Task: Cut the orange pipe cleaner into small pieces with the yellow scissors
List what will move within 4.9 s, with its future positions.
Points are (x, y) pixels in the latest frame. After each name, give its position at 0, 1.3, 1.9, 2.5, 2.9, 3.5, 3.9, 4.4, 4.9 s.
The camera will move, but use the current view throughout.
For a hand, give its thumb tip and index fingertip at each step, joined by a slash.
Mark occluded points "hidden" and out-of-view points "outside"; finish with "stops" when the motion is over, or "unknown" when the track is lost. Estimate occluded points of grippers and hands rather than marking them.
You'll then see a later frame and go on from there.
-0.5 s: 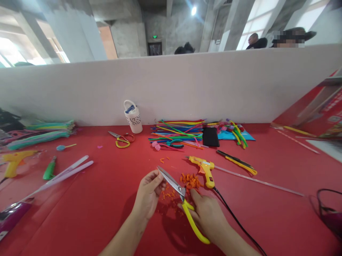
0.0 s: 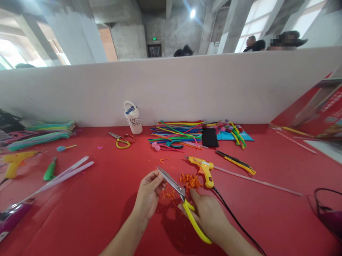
large yellow-handled scissors: (185, 202) (195, 184) (193, 189) (184, 199) (185, 200) (185, 200) (187, 194) (194, 185) (192, 192)
short orange pipe cleaner piece: (160, 173) (176, 191) (175, 185) (161, 172) (161, 173) (160, 172) (164, 175) (184, 198) (171, 180)
left hand: (163, 175)/(164, 178) (178, 193)/(176, 194) (177, 186)/(175, 188) (163, 176)/(164, 177) (163, 175)/(164, 178) (163, 175)/(163, 179) (166, 176)/(167, 180) (185, 199)/(185, 200) (173, 182)/(171, 184)
right hand: (182, 202)/(190, 203) (186, 190)/(191, 196) (186, 194)/(195, 197) (183, 201)/(188, 199) (182, 201)/(188, 200) (182, 203)/(190, 200) (183, 196)/(191, 200) (183, 191)/(187, 196) (185, 198)/(194, 199)

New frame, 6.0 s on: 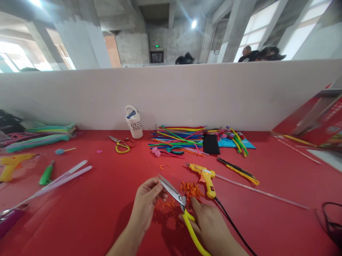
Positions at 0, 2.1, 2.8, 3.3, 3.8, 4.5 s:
large yellow-handled scissors: (184, 210) (204, 179) (206, 180) (193, 197) (189, 208) (188, 210)
short orange pipe cleaner piece: (167, 166) (167, 166) (168, 159) (172, 181) (163, 179) (163, 178)
left hand: (163, 185)/(163, 187) (165, 187)/(166, 191) (173, 165)/(172, 159) (172, 184)/(171, 181) (165, 183)/(165, 185) (165, 182)/(166, 185)
right hand: (181, 213)/(189, 210) (202, 183)/(208, 190) (207, 188)/(211, 193) (199, 202)/(202, 204) (189, 211)/(194, 210) (184, 213)/(193, 212)

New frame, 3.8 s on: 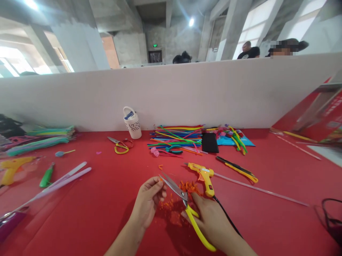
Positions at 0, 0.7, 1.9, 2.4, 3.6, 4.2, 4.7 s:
large yellow-handled scissors: (188, 207) (186, 209) (184, 211) (184, 211) (195, 193) (188, 196) (186, 207)
short orange pipe cleaner piece: (160, 179) (160, 178) (158, 179) (158, 179) (182, 206) (182, 205) (161, 180)
left hand: (163, 183)/(162, 185) (163, 182)/(163, 185) (161, 182)/(161, 184) (161, 182)/(160, 185) (183, 206)/(182, 212) (182, 208)/(184, 209) (162, 182)/(163, 185)
right hand: (187, 210)/(192, 209) (182, 212)/(191, 212) (180, 214)/(188, 209) (182, 212)/(189, 213) (183, 199)/(182, 203) (183, 202)/(191, 206) (184, 209)/(191, 209)

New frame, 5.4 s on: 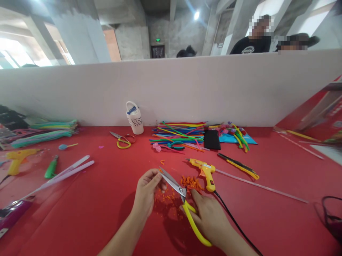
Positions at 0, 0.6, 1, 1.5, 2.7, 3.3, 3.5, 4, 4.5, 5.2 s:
large yellow-handled scissors: (185, 202) (186, 203) (185, 203) (185, 202) (189, 187) (191, 196) (185, 199) (185, 202) (185, 202) (188, 199)
short orange pipe cleaner piece: (161, 171) (160, 172) (160, 172) (160, 172) (184, 196) (167, 176) (162, 172) (161, 173) (161, 173) (164, 175)
left hand: (161, 174)/(163, 177) (162, 174)/(162, 177) (162, 174)/(162, 177) (162, 174)/(162, 178) (182, 197)/(183, 199) (168, 179)/(167, 180) (164, 176)/(163, 177) (163, 177)/(162, 176) (163, 177)/(163, 176) (166, 178)/(166, 179)
right hand: (184, 204)/(191, 203) (183, 206)/(188, 201) (183, 205)/(190, 205) (182, 206)/(190, 205) (187, 196)/(192, 198) (186, 202)/(196, 202) (184, 205)/(189, 201) (184, 205)/(189, 201) (184, 204)/(190, 203) (183, 201)/(194, 206)

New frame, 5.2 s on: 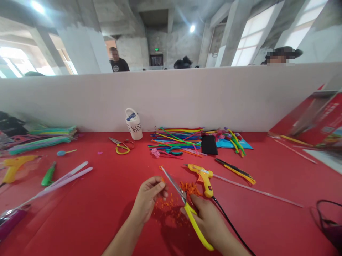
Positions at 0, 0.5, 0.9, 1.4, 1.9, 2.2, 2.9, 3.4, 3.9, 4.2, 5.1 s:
large yellow-handled scissors: (186, 204) (195, 189) (192, 192) (191, 195) (183, 208) (183, 208) (183, 209) (187, 206) (193, 198) (199, 193) (194, 200)
short orange pipe cleaner piece: (162, 181) (180, 200) (183, 204) (172, 187) (160, 177) (160, 177) (159, 177) (159, 179) (180, 199) (182, 199) (175, 196)
left hand: (164, 183)/(164, 184) (181, 204)/(180, 205) (182, 206)/(182, 209) (173, 190)/(173, 192) (162, 181)/(161, 184) (161, 180)/(161, 181) (161, 181)/(161, 182) (161, 181)/(160, 182) (179, 202)/(181, 206) (180, 198)/(181, 206) (175, 194)/(175, 203)
right hand: (182, 207)/(192, 212) (184, 194)/(190, 202) (183, 199)/(186, 204) (185, 203)/(193, 206) (180, 213)/(187, 210) (183, 211)/(188, 210) (180, 212)/(188, 212) (181, 210)/(191, 213) (183, 200)/(187, 202) (185, 196)/(187, 203) (182, 201)/(187, 206)

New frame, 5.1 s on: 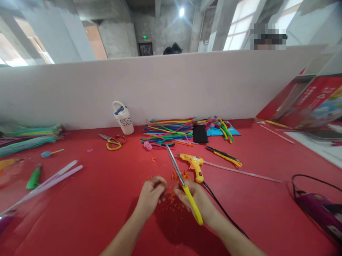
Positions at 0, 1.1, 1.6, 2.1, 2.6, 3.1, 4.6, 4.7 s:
large yellow-handled scissors: (185, 187) (185, 186) (185, 186) (194, 175) (201, 166) (196, 169) (178, 197) (177, 198)
short orange pipe cleaner piece: (167, 186) (173, 189) (175, 194) hidden hidden hidden hidden hidden
short orange pipe cleaner piece: (153, 160) (153, 160) (153, 160) (153, 160) (152, 160) (150, 159) (152, 174) (152, 172)
left hand: (167, 184)/(167, 192) (172, 190)/(170, 193) (172, 195)/(173, 197) (160, 178)/(160, 179) (155, 163)/(156, 162) (151, 162)/(153, 161) (154, 175)/(154, 177) (153, 175)/(153, 176)

